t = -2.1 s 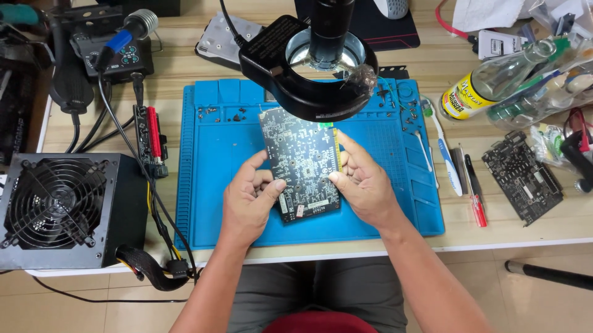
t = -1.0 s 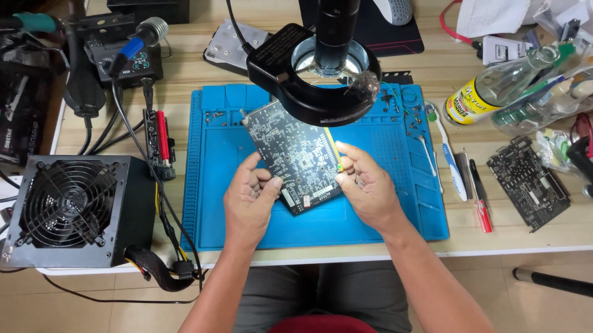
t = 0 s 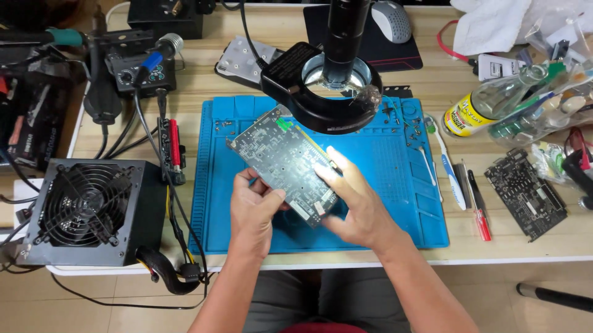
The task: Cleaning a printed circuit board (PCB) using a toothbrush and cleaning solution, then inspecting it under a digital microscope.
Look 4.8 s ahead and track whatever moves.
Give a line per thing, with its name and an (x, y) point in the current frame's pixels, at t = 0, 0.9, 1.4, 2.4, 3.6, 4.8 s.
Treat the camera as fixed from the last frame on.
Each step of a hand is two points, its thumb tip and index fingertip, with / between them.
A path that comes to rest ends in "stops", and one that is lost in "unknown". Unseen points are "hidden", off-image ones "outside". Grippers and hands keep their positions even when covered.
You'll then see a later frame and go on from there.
black graphics card with green sticker: (288, 166) (320, 170) (321, 169) (320, 166) (326, 165) (317, 185)
left hand: (283, 192)/(262, 171) (277, 191)/(261, 161) (269, 189)/(260, 162) (270, 187)/(261, 161) (279, 195)/(261, 164) (282, 161)/(269, 139)
right hand: (316, 212)/(315, 167) (359, 166)/(351, 158) (368, 166)/(357, 148) (366, 175)/(359, 155) (372, 171)/(369, 153) (339, 231)/(355, 189)

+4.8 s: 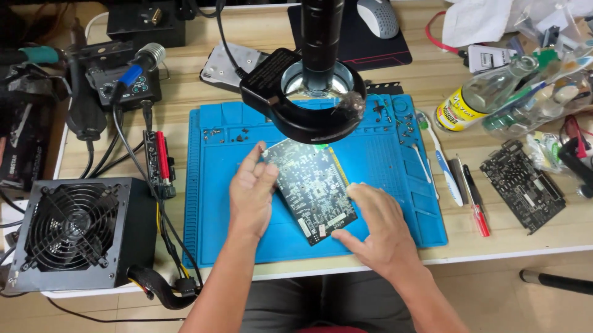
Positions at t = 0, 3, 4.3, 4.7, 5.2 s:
white and blue toothbrush: (441, 158) outside (591, 75) outside outside
left hand: (273, 166)/(260, 144) (343, 328)/(348, 319) (466, 134)/(469, 87) (470, 123)/(457, 76) (478, 121)/(462, 74)
right hand: (336, 234)/(350, 191) outside (575, 91)/(553, 88) outside outside

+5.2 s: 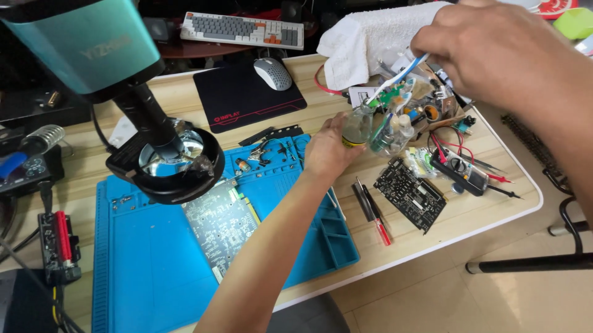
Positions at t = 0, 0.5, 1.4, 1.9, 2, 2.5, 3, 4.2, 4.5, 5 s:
black graphics card with green sticker: (222, 227) (222, 227) (229, 234) stops
white and blue toothbrush: (400, 76) (345, 138) (260, 233) (262, 235) (269, 210) (242, 214) (253, 229) (251, 200) (287, 243) (277, 191)
left hand: (364, 146)/(344, 111) (320, 221)/(314, 197) (195, 217)/(184, 192) (188, 216)/(186, 192) (186, 216)/(187, 192) (175, 209)/(189, 191) (173, 208)/(194, 193) (201, 232)/(188, 191) (199, 228)/(188, 186) (198, 235)/(189, 190)

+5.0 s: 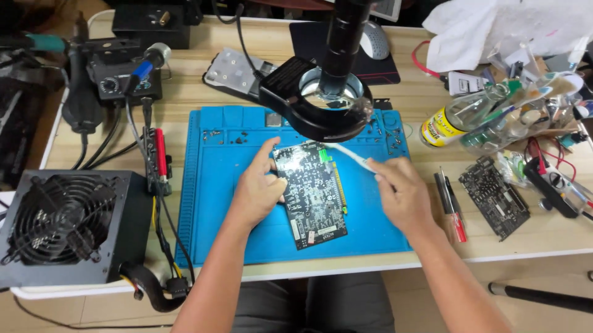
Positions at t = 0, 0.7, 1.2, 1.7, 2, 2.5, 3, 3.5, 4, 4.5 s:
white and blue toothbrush: (363, 163) (373, 209) (361, 194) (343, 189) (337, 194) (318, 173) (321, 165) (321, 176) (355, 166) (362, 166)
left hand: (279, 186)/(277, 140) (280, 184)/(279, 139) (279, 184)/(278, 139) (278, 184)/(277, 140) (273, 173)/(280, 141) (268, 165)/(280, 142) (275, 177)/(278, 142) (282, 187)/(278, 142) stops
right hand: (379, 177)/(366, 167) (398, 220)/(382, 207) (390, 206)/(371, 199) (374, 205)/(354, 198) (369, 206)/(345, 198) (345, 184)/(325, 176) (346, 176)/(327, 168) (345, 187)/(330, 181) (373, 184)/(356, 174) (379, 184)/(365, 175)

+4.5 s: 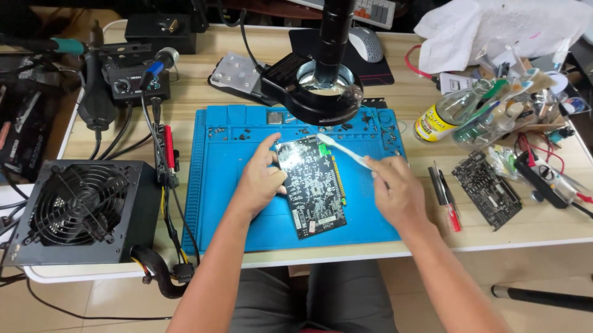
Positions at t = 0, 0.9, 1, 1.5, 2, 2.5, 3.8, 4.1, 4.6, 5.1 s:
white and blue toothbrush: (357, 158) (348, 169) (338, 172) (346, 161) (343, 161) (361, 215) (366, 230) (350, 224) (374, 227) (363, 247)
right hand: (374, 175)/(360, 167) (364, 185)/(348, 173) (358, 186)/(342, 176) (368, 176)/(351, 167) (374, 174)/(354, 165) (382, 220)/(365, 212) (393, 243)/(374, 233) (378, 240)/(363, 230) (393, 245)/(379, 235) (390, 262)/(377, 253)

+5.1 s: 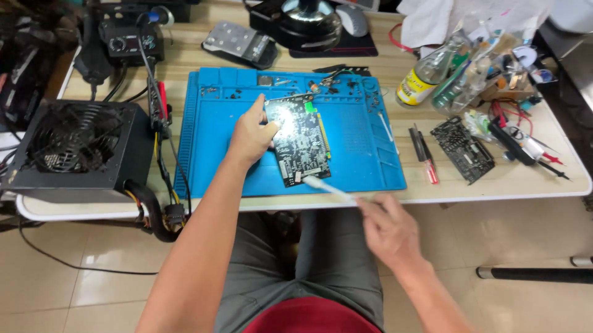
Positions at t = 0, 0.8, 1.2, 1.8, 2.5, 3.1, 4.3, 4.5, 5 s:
white and blue toothbrush: (347, 196) (351, 140) (352, 131) (336, 127) (335, 162) (336, 140) (334, 140) (335, 133) (338, 147)
left hand: (272, 126)/(260, 96) (273, 126)/(262, 97) (274, 125)/(264, 97) (272, 126)/(265, 91) (269, 120)/(270, 91) stops
right hand: (372, 209)/(360, 201) (377, 150)/(358, 143) (376, 139)/(357, 133) (361, 138)/(343, 129) (361, 170)/(345, 155) (361, 153)/(345, 143) (356, 151)/(343, 141) (358, 148)/(344, 138) (361, 160)/(348, 145)

